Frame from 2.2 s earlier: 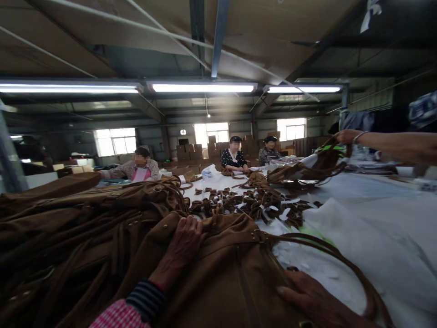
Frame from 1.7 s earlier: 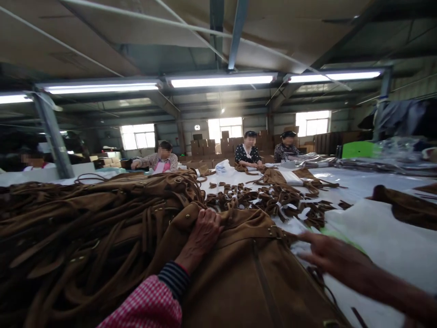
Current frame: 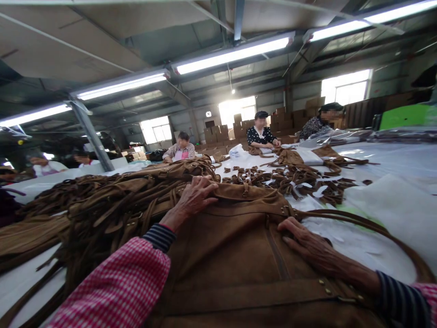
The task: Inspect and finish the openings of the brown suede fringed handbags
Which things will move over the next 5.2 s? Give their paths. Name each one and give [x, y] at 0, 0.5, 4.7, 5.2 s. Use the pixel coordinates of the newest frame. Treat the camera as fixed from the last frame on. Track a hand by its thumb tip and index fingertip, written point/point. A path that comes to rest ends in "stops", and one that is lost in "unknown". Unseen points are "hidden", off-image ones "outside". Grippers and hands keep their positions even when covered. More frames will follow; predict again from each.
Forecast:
brown suede handbag: [239, 255] [242, 250] [257, 256] [255, 246]
left hand: [214, 200]/[216, 189] [214, 177]/[206, 184] [259, 223]/[258, 210] [256, 206]/[250, 199]

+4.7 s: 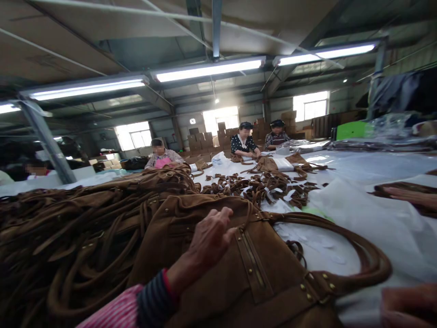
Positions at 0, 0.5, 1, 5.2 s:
brown suede handbag: [229, 266] [228, 256] [222, 258] [231, 252]
left hand: [232, 232]/[232, 219] [228, 214]/[224, 208] [253, 304]/[257, 288] [246, 195]/[246, 185]

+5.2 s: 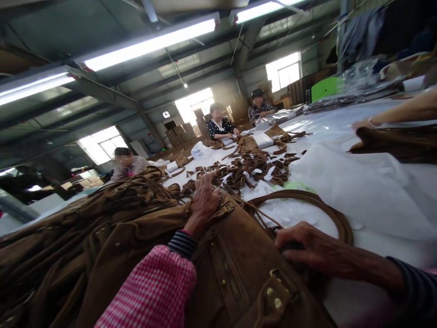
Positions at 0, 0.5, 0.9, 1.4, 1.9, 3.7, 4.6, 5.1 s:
brown suede handbag: [205, 272] [197, 286] [201, 272] [203, 271] [212, 277] [197, 285] [216, 279] [218, 271]
left hand: [220, 191]/[218, 180] [266, 260]/[269, 255] [266, 260]/[268, 255] [255, 252]/[270, 241] [221, 242]/[218, 251] [196, 231]/[208, 224] [221, 212]/[214, 222] [233, 235]/[239, 242]
right hand: [285, 259]/[283, 263] [308, 287]/[313, 295] [264, 224]/[263, 230] [261, 221]/[254, 214] [249, 234]/[249, 233] [212, 255]/[211, 258] [241, 196]/[241, 195] [246, 214]/[243, 214]

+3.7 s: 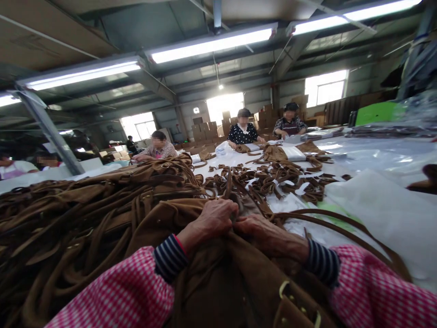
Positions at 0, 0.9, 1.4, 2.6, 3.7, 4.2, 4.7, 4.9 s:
brown suede handbag: [222, 269] [249, 268] [244, 263] [244, 264] [239, 252] [237, 236] stops
left hand: [225, 219]/[235, 217] [266, 207]/[256, 214] [265, 233]/[269, 243] [271, 237]/[261, 239] [264, 241]/[263, 249] [260, 240]/[267, 245] unknown
right hand: [240, 245]/[239, 248] [278, 198]/[277, 198] [277, 218]/[273, 217] [282, 249]/[265, 242] [333, 214]/[328, 218] [333, 215]/[331, 219] [330, 216]/[327, 213] [330, 217]/[328, 216]

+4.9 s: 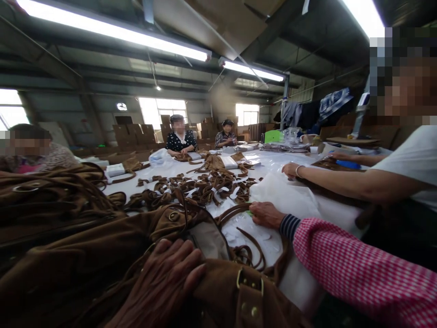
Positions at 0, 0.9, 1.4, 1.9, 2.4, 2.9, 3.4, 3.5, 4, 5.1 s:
brown suede handbag: [167, 275] [160, 292] [168, 293] [171, 296] [166, 311] [161, 326] [171, 325] [175, 314] [151, 307] [154, 295]
small light green tag: [250, 213] [246, 212] [198, 247] hidden hidden hidden hidden hidden hidden hidden
left hand: [194, 270]/[203, 270] [197, 264]/[197, 278] [209, 269]/[196, 276] [186, 261]/[188, 280] [185, 318]/[204, 302] [199, 315]/[209, 302] [207, 280]/[188, 276] [200, 246]/[175, 265] [173, 244]/[182, 238] [182, 238]/[183, 240]
right hand: [254, 216]/[253, 216] [249, 215]/[251, 219] [202, 254]/[209, 254] [194, 254]/[197, 257] [204, 266]/[200, 273] [225, 281]/[219, 278] [218, 274]/[223, 273] [212, 266]/[217, 267] [185, 237]/[185, 237] [260, 236]/[263, 237]

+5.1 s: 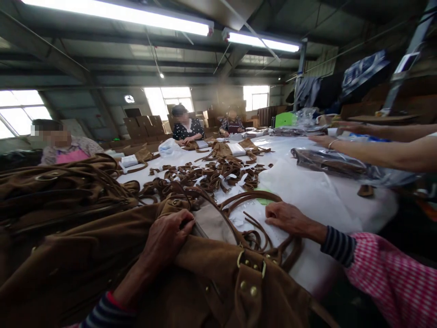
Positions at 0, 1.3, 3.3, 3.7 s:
brown suede handbag: [167, 272] [165, 280] [164, 275] [163, 265]
right hand: [268, 222]/[271, 223] [250, 200]/[254, 214] [242, 199]/[238, 201] [271, 218]/[271, 221]

